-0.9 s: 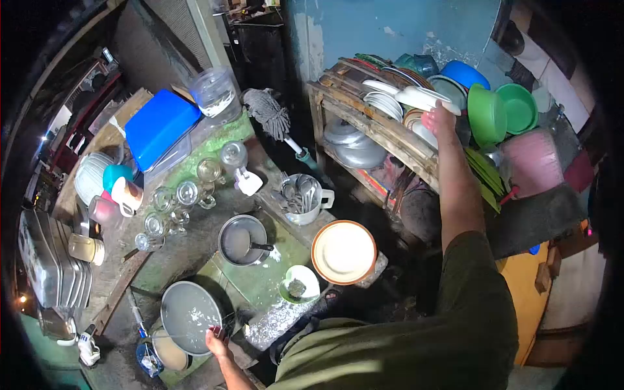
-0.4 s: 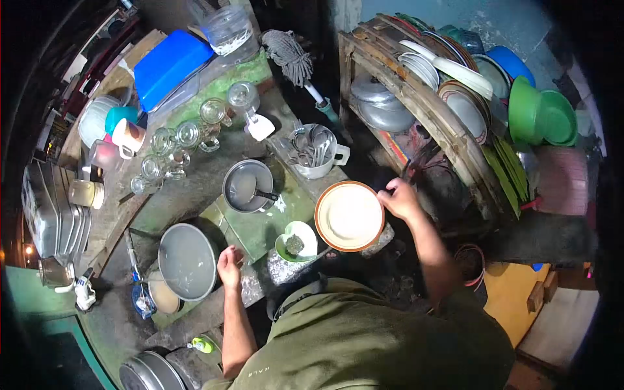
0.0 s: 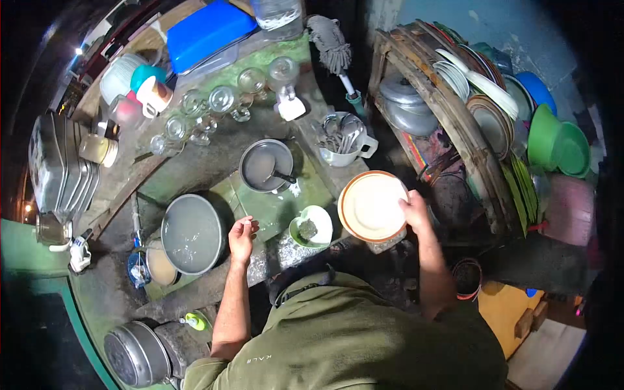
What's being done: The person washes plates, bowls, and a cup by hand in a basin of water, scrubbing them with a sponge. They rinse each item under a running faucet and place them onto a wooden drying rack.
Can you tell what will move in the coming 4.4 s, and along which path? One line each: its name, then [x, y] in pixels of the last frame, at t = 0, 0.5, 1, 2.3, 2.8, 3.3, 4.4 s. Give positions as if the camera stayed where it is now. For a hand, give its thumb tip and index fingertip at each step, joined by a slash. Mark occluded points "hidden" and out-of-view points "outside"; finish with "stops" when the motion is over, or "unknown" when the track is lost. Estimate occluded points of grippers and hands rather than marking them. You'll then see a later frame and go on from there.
cream bowl with brown rim: [373, 206] [272, 220] [207, 236] [172, 245] [176, 241] [172, 251] [478, 159]
left hand: [247, 220]/[252, 218] [231, 233]/[235, 223] [192, 253]/[193, 252] [149, 257]/[157, 250] [163, 241]/[168, 236] [152, 257]/[161, 250] [195, 242]/[199, 239]
right hand: [400, 200]/[404, 199] [287, 208]/[291, 203] [211, 226]/[213, 223] [161, 230]/[161, 219] [175, 251]/[165, 242] [168, 237]/[172, 234] [482, 181]/[483, 170]

